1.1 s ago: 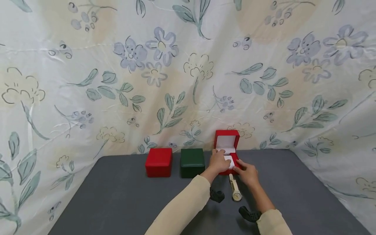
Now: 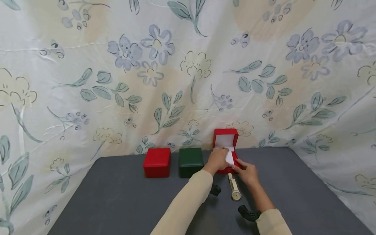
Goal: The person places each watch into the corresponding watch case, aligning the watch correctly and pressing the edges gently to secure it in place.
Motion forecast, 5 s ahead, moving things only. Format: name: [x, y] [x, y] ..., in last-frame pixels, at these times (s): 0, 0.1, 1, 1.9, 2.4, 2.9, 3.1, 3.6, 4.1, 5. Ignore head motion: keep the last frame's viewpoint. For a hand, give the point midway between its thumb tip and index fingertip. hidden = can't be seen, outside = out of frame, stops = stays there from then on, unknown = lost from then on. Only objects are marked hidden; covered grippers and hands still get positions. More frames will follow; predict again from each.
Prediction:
white watch cushion: [229, 158] [229, 155] [202, 168] [198, 174] [200, 176] [201, 178] [202, 179] [209, 190] [208, 192] [206, 187]
gold watch with cream strap: [235, 192] [235, 192] [235, 192] [235, 192] [234, 190] [234, 191] [233, 188] [222, 187] [220, 187] [216, 188]
left hand: [231, 158] [231, 154] [205, 165] [200, 171] [202, 174] [203, 175] [205, 177] [212, 188] [213, 191] [211, 185]
right hand: [237, 163] [237, 163] [237, 163] [236, 168] [234, 188] [233, 182] [233, 180] [223, 177] [217, 179] [212, 175]

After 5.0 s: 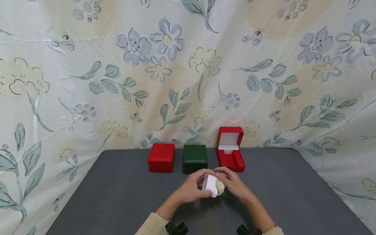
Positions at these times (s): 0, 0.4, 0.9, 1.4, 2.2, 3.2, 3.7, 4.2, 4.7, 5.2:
white watch cushion: [210, 185] [205, 173] [199, 167] [200, 167] [209, 174] [214, 175] [230, 160] [235, 153] [233, 156] [232, 156]
gold watch with cream strap: [220, 187] [214, 171] [206, 163] [207, 166] [214, 174] [216, 176] [233, 161] [237, 154] [235, 155] [232, 155]
left hand: [216, 184] [207, 171] [201, 165] [203, 165] [209, 173] [215, 175] [232, 160] [236, 154] [233, 156] [231, 159]
right hand: [217, 174] [217, 170] [211, 177] [211, 170] [214, 173] [217, 173] [237, 162] [240, 154] [238, 156] [235, 156]

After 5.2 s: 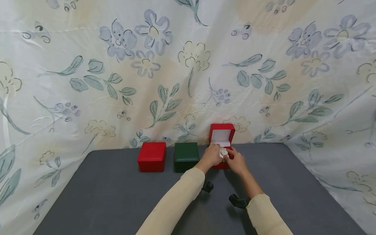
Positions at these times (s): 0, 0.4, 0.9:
left hand: [223, 156] [219, 144] [216, 126]
right hand: [227, 153] [232, 153] [235, 158]

